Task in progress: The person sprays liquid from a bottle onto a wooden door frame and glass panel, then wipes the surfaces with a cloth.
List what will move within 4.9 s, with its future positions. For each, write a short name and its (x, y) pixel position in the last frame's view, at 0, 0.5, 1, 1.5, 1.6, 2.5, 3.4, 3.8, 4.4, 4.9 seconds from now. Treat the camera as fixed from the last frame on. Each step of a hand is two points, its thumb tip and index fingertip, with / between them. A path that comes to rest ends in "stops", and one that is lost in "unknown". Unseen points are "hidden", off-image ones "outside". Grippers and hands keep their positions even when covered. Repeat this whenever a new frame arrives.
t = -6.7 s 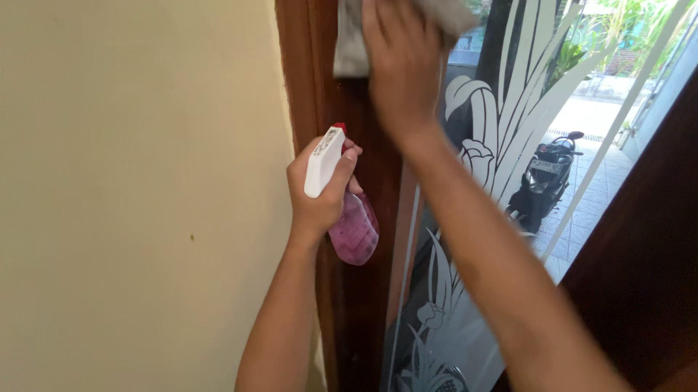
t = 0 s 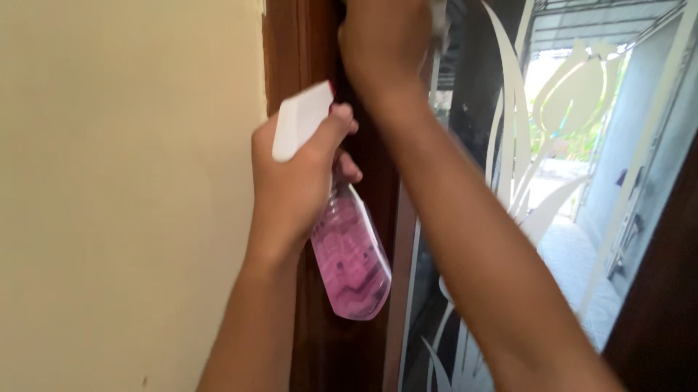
spray bottle with pink liquid: (340, 218) (320, 165) (305, 203) (320, 209) (322, 211) (322, 226) (321, 256) (319, 275) (324, 270) (324, 279)
grey-beige cleaning cloth: (436, 22) outside (352, 60) outside outside (373, 29) (358, 40) (354, 243) (346, 111) (354, 231)
left hand: (342, 107)/(342, 102) (331, 72)/(328, 81) (319, 127)/(321, 135) (326, 145)/(327, 151) (326, 147)/(327, 153) (324, 173)/(326, 173) (323, 203)/(322, 204) (315, 227)/(317, 226) (317, 228)/(316, 227) (316, 240)/(312, 235)
right hand: (359, 13)/(357, 7) outside (343, 85)/(334, 42) outside outside (352, 41)/outside (358, 59)/(348, 13) (343, 248)/(334, 235) (339, 122)/(330, 112) (345, 231)/(339, 225)

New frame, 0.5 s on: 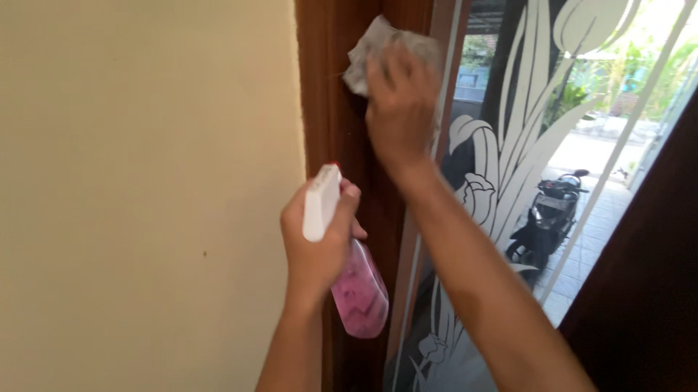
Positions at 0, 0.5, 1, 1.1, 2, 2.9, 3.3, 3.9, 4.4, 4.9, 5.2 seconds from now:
spray bottle with pink liquid: (349, 261) (340, 287) (350, 282) (351, 281) (351, 285) (351, 300) (350, 311) (353, 305) (353, 308) (357, 310) (357, 314)
grey-beige cleaning cloth: (387, 57) (369, 132) (376, 32) (383, 23) (386, 105) (373, 116) (375, 265) (365, 163) (375, 252) (368, 251) (373, 293)
left hand: (354, 188)/(351, 189) (347, 224)/(347, 224) (351, 226)/(352, 225) (351, 227)/(352, 226) (350, 238)/(351, 233) (350, 254)/(349, 250) (345, 270)/(346, 266) (346, 268)/(345, 265) (345, 274)/(342, 268) (347, 275)/(344, 272) (346, 280)/(343, 274)
right hand: (382, 80)/(372, 57) (362, 151)/(353, 121) (387, 53)/(377, 16) (382, 40)/(369, 6) (368, 112)/(358, 83) (374, 130)/(364, 95) (366, 269)/(358, 259) (360, 173)/(351, 165) (367, 252)/(362, 248) (363, 255)/(350, 245) (371, 302)/(363, 293)

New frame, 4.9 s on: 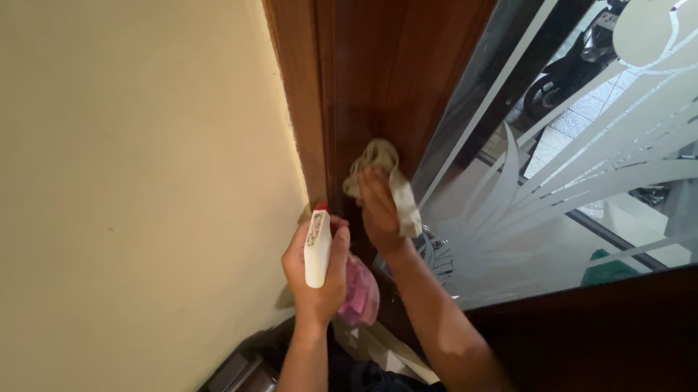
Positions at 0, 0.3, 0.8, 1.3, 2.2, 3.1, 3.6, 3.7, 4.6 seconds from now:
spray bottle with pink liquid: (347, 274) (347, 277) (350, 277) (346, 279) (341, 284) (335, 294) (332, 293) (335, 297) (373, 285)
grey-beige cleaning cloth: (382, 183) (379, 222) (399, 182) (377, 210) (382, 194) (360, 244) (439, 171) (407, 126) (422, 151)
left hand: (343, 229)/(341, 223) (341, 233)/(339, 224) (343, 231)/(338, 223) (343, 234)/(340, 222) (336, 243)/(332, 232) (329, 251)/(324, 243) (326, 252)/(325, 246) (329, 252)/(327, 246) (381, 250)/(377, 241)
right hand: (374, 187)/(361, 173) (374, 230)/(368, 220) (411, 198)/(414, 189) (370, 221)/(377, 201) (370, 204)/(385, 192) (376, 234)/(354, 229) (418, 182)/(456, 166) (391, 140)/(413, 122) (406, 177)/(419, 150)

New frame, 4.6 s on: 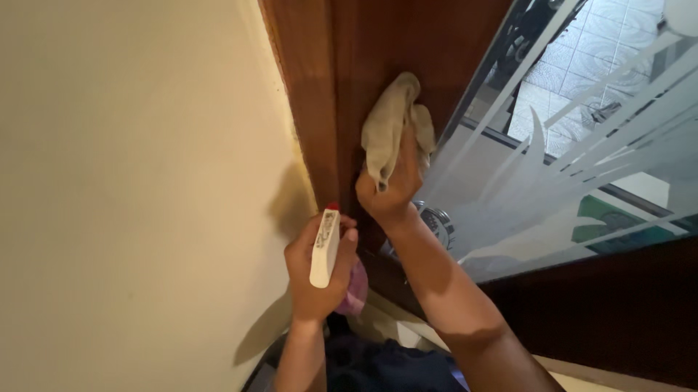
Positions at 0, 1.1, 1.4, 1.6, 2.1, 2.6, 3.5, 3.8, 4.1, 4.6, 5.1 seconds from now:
spray bottle with pink liquid: (347, 270) (351, 276) (353, 275) (352, 276) (354, 270) (356, 272) (349, 273) (348, 271) (345, 281) stops
grey-beige cleaning cloth: (395, 125) (365, 124) (355, 177) (359, 192) (356, 131) (368, 239) (364, 198) (372, 230) (368, 241) (356, 225) (355, 234)
left hand: (354, 234)/(350, 224) (345, 239)/(341, 229) (343, 241)/(337, 230) (342, 244)/(337, 236) (346, 238)/(337, 226) (345, 239)/(336, 227) (345, 239)/(342, 229) (347, 236)/(340, 224) (343, 248)/(337, 237) (333, 248)/(328, 238) (339, 244)/(334, 234)
right hand: (379, 154)/(392, 124) (360, 138)/(358, 124) (356, 188)/(351, 181) (361, 203)/(359, 188) (352, 142)/(348, 133) (368, 233)/(369, 226) (361, 199)/(370, 190) (376, 232)/(386, 230) (372, 226)/(372, 227) (362, 221)/(359, 215) (358, 229)/(362, 232)

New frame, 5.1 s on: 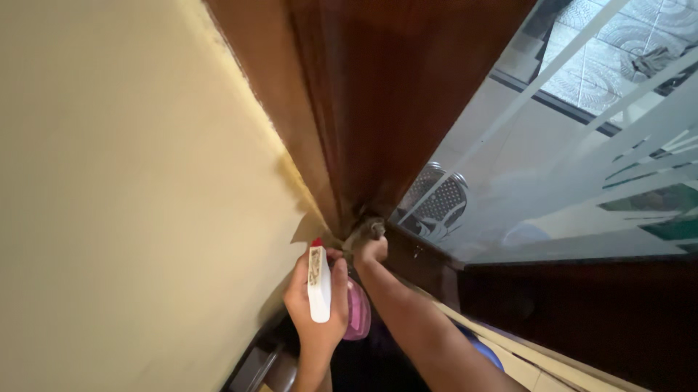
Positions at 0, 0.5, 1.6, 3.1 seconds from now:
spray bottle with pink liquid: (346, 298) (344, 304) (310, 290) (278, 288)
grey-beige cleaning cloth: (364, 234) (374, 235) (347, 204) (346, 173)
left hand: (341, 262)/(335, 253) (335, 270)/(330, 260) (307, 249)/(303, 239) (290, 229)/(287, 214)
right hand: (367, 229)/(371, 231) (370, 217)/(364, 218) (325, 207)/(335, 190) (299, 196)/(318, 163)

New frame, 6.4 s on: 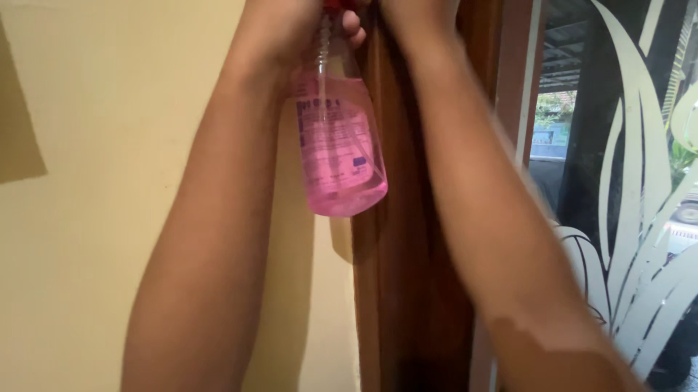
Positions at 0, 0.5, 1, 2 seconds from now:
spray bottle with pink liquid: (336, 120) (325, 85) (333, 18) (333, 25)

